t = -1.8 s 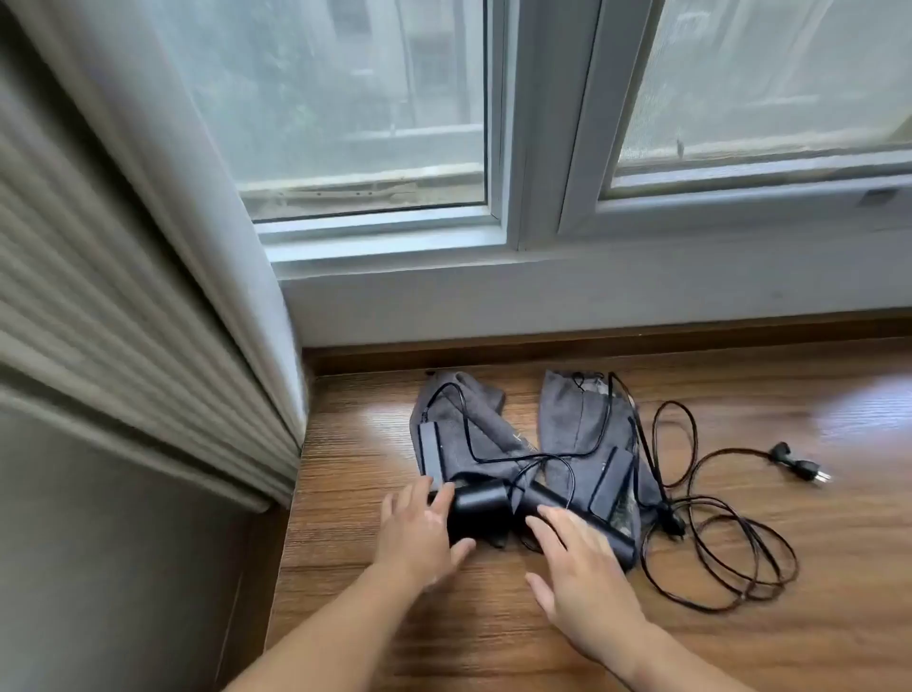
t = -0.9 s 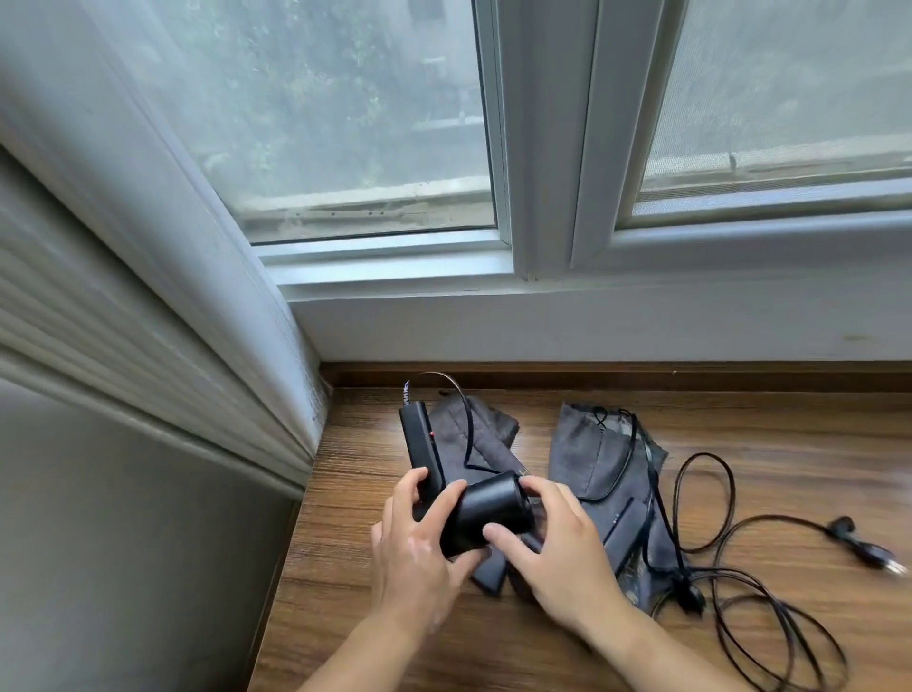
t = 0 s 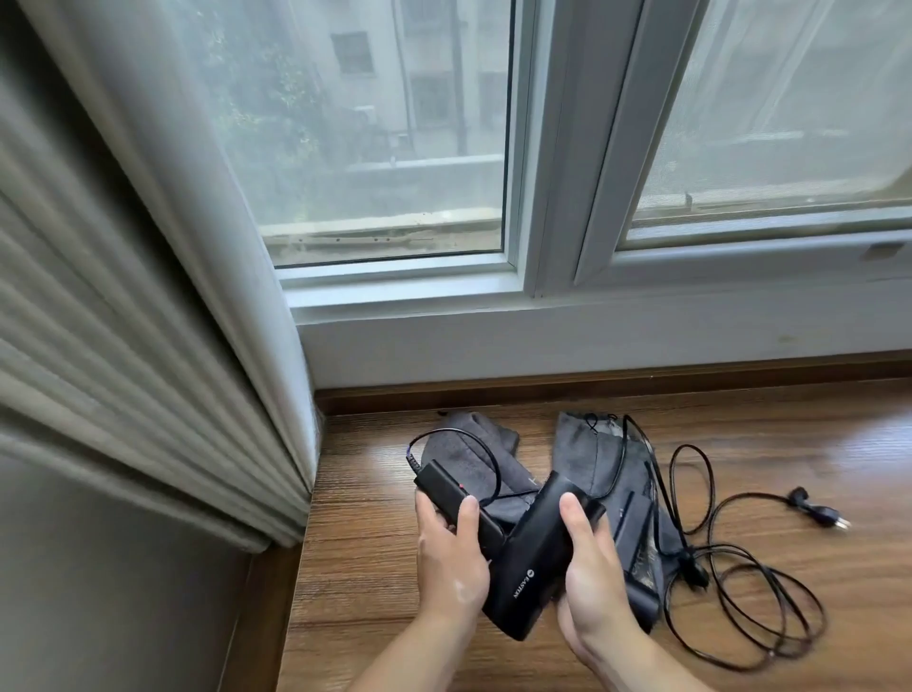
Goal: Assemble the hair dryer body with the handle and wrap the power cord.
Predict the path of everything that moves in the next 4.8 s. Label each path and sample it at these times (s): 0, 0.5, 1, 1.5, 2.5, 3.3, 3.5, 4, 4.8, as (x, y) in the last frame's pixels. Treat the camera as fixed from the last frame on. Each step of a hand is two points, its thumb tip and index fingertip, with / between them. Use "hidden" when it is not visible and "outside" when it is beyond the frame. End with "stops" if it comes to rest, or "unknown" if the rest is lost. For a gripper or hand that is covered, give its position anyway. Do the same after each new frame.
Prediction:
black folding hair dryer with power cord: (522, 551) (532, 574) (504, 558) (459, 535) (469, 524) (485, 545) (491, 533) (484, 527) (470, 523)
left hand: (469, 495)/(454, 486) (499, 540)/(486, 475) (543, 613)/(457, 468) (475, 592)/(450, 473) (470, 502)/(439, 444) (476, 543)/(478, 487) (470, 507)/(465, 451) (506, 518)/(445, 442) (503, 548)/(448, 445)
right hand: (558, 501)/(551, 493) (542, 520)/(540, 491) (513, 539)/(515, 503) (511, 482)/(497, 490) (498, 497)/(492, 503) (493, 509)/(490, 503) (489, 503)/(509, 492) (497, 502)/(518, 501) (508, 505)/(503, 481)

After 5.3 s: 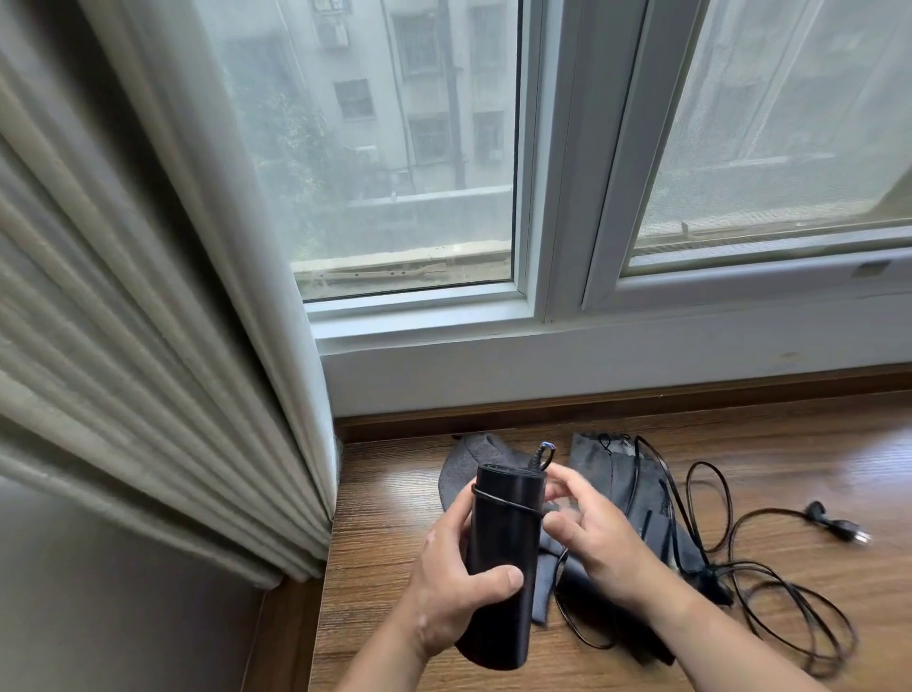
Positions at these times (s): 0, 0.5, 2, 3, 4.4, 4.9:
black folding hair dryer with power cord: (503, 562) (506, 535) (521, 563) (526, 531) (539, 508) (501, 519)
left hand: (529, 569)/(509, 490) (525, 526)/(465, 453) (495, 546)/(515, 491) (562, 564)/(492, 453) (565, 546)/(501, 435) (546, 558)/(465, 447)
right hand: (542, 514)/(531, 471) (525, 512)/(526, 491) (542, 538)/(529, 510) (534, 520)/(534, 493) (538, 495)/(551, 495) (550, 539)/(540, 507)

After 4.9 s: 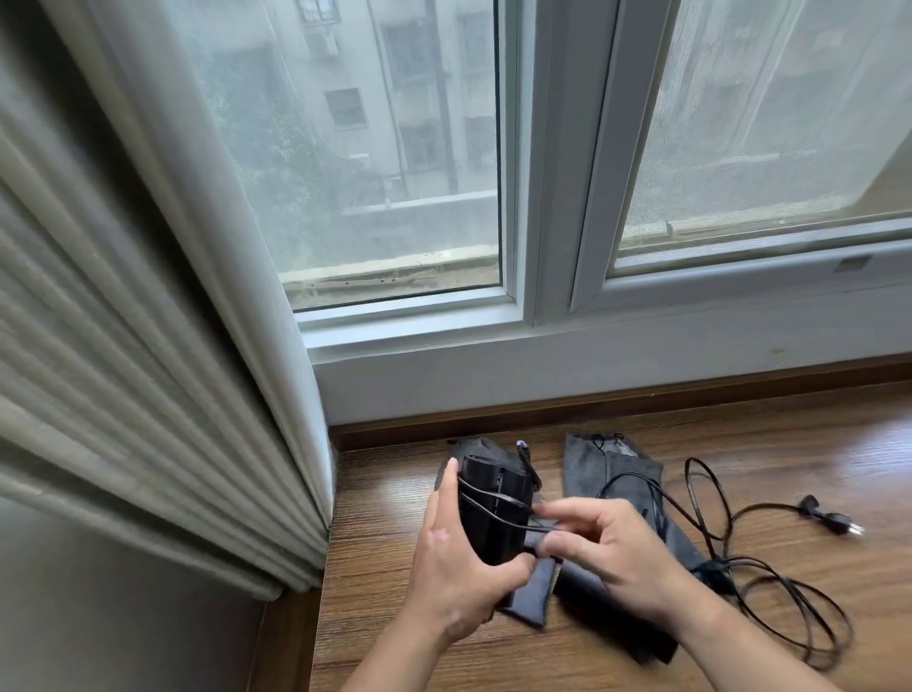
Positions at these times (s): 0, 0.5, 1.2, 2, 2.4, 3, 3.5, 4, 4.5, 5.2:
black folding hair dryer with power cord: (493, 522) (514, 546) (518, 551) (501, 571) (512, 582) (499, 585) (510, 559) (498, 557) (488, 570) (513, 565)
left hand: (537, 560)/(456, 452) (522, 568)/(495, 465) (505, 517)/(513, 496) (537, 597)/(463, 492) (563, 608)/(497, 506) (500, 598)/(490, 534) (534, 575)/(470, 490) (550, 600)/(451, 490) (512, 587)/(471, 504) (541, 591)/(488, 503)
right hand: (542, 541)/(531, 509) (527, 529)/(517, 491) (541, 527)/(533, 502) (528, 570)/(535, 524) (531, 557)/(539, 522) (534, 561)/(543, 528) (525, 547)/(529, 526) (508, 556)/(520, 554) (526, 567)/(539, 535) (515, 549)/(533, 520)

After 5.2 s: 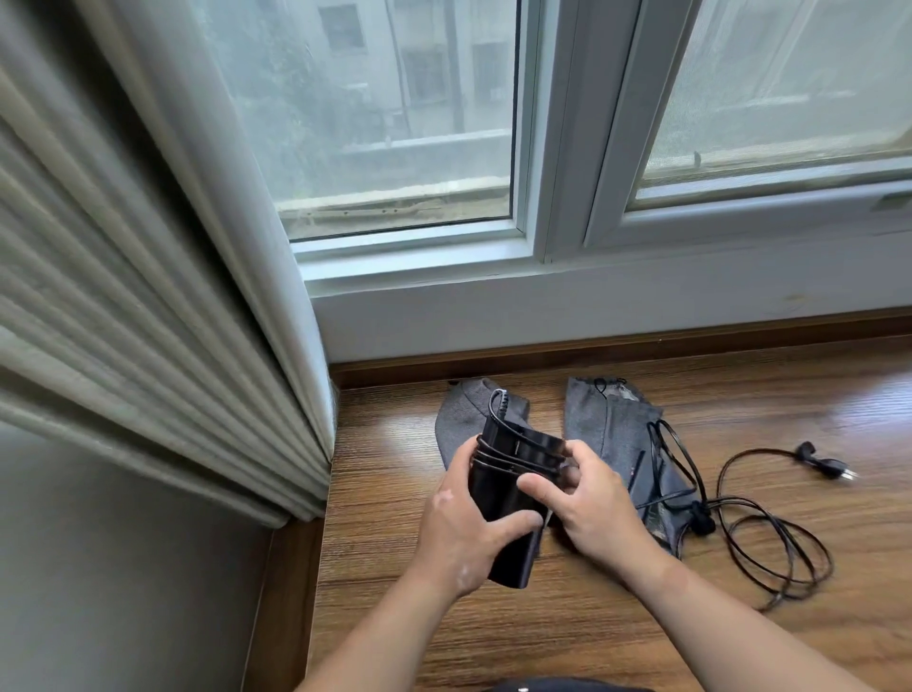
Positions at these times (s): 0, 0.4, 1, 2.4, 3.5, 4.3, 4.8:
black folding hair dryer with power cord: (513, 497) (513, 497) (508, 494) (497, 488) (499, 479) (510, 484) (508, 476)
left hand: (540, 521)/(491, 438) (542, 520)/(481, 417) (537, 535)/(479, 418) (517, 507)/(484, 443) (540, 520)/(487, 425) (500, 505)/(513, 448) (525, 508)/(479, 424)
right hand: (516, 481)/(535, 455) (531, 482)/(538, 449) (525, 496)/(519, 456) (527, 481)/(552, 451) (519, 491)/(524, 457) (522, 477)/(522, 446) (541, 475)/(533, 440)

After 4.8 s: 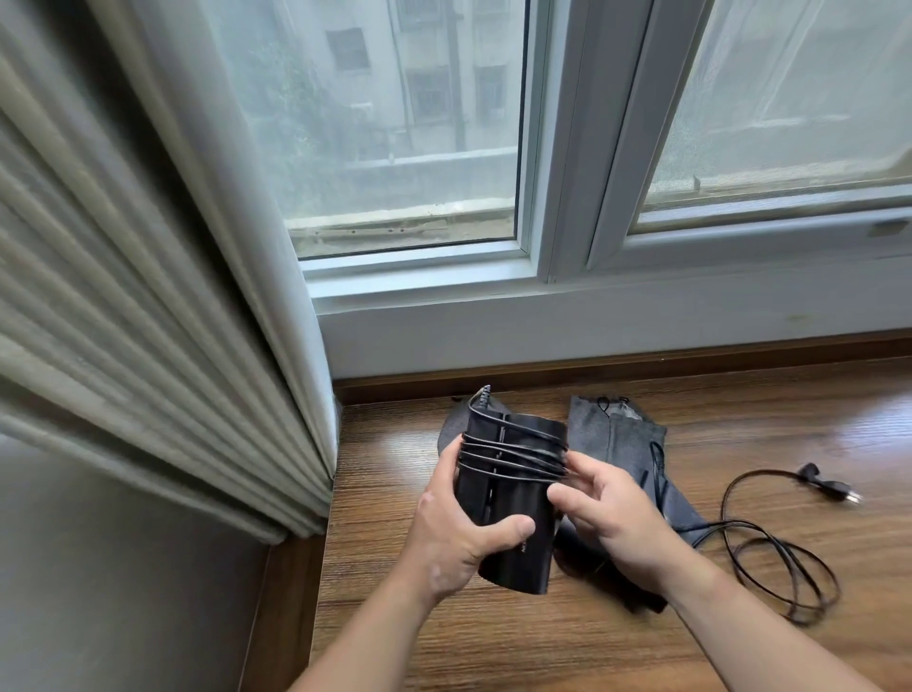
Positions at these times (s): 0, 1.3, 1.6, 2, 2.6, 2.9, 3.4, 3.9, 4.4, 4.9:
left hand: (531, 529)/(485, 443) (533, 529)/(492, 439) (532, 542)/(504, 467) (529, 533)/(511, 471) (518, 516)/(484, 454) (562, 539)/(454, 419) (530, 537)/(496, 448) (540, 534)/(513, 446) (534, 522)/(502, 456) (521, 494)/(503, 463)
right hand: (546, 496)/(538, 459) (526, 494)/(529, 441) (532, 491)/(542, 439) (527, 479)/(526, 461) (527, 498)/(519, 469) (509, 501)/(516, 472) (528, 509)/(540, 467) (526, 505)/(540, 457) (532, 501)/(533, 446) (525, 521)/(532, 446)

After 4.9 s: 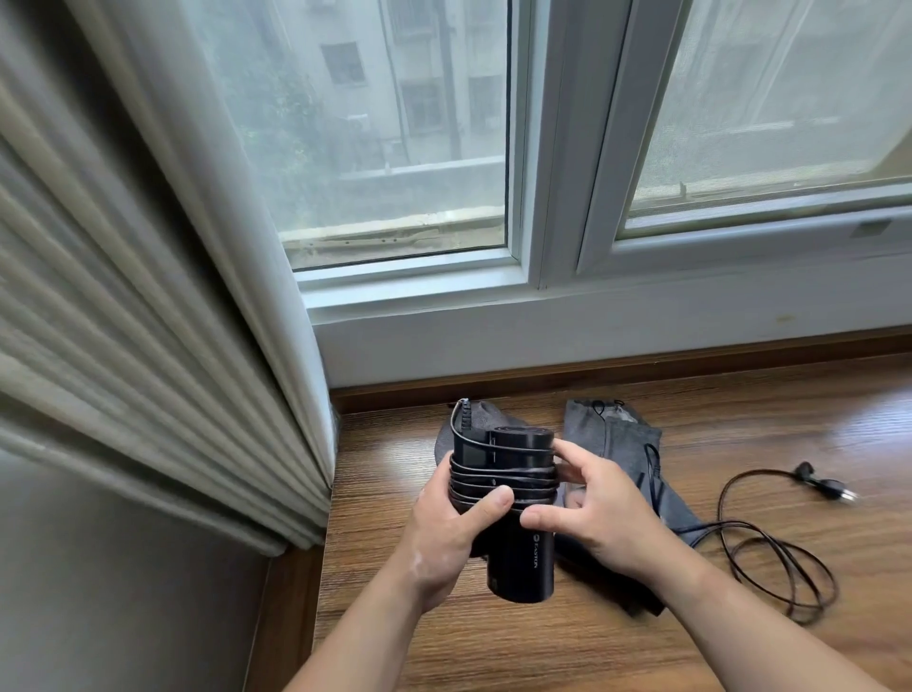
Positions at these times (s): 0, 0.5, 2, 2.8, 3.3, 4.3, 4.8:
black folding hair dryer with power cord: (509, 505) (484, 508) (478, 526) (499, 536) (511, 535) (432, 542) (389, 510)
left hand: (514, 498)/(497, 468) (497, 495)/(471, 468) (504, 517)/(464, 476) (513, 542)/(494, 490) (524, 557)/(505, 488) (425, 573)/(414, 509) (368, 535)/(346, 525)
right hand: (517, 524)/(524, 450) (550, 483)/(542, 464) (501, 499)/(494, 463) (527, 451)/(533, 479) (525, 453)/(520, 483) (443, 537)/(453, 498) (401, 487)/(413, 508)

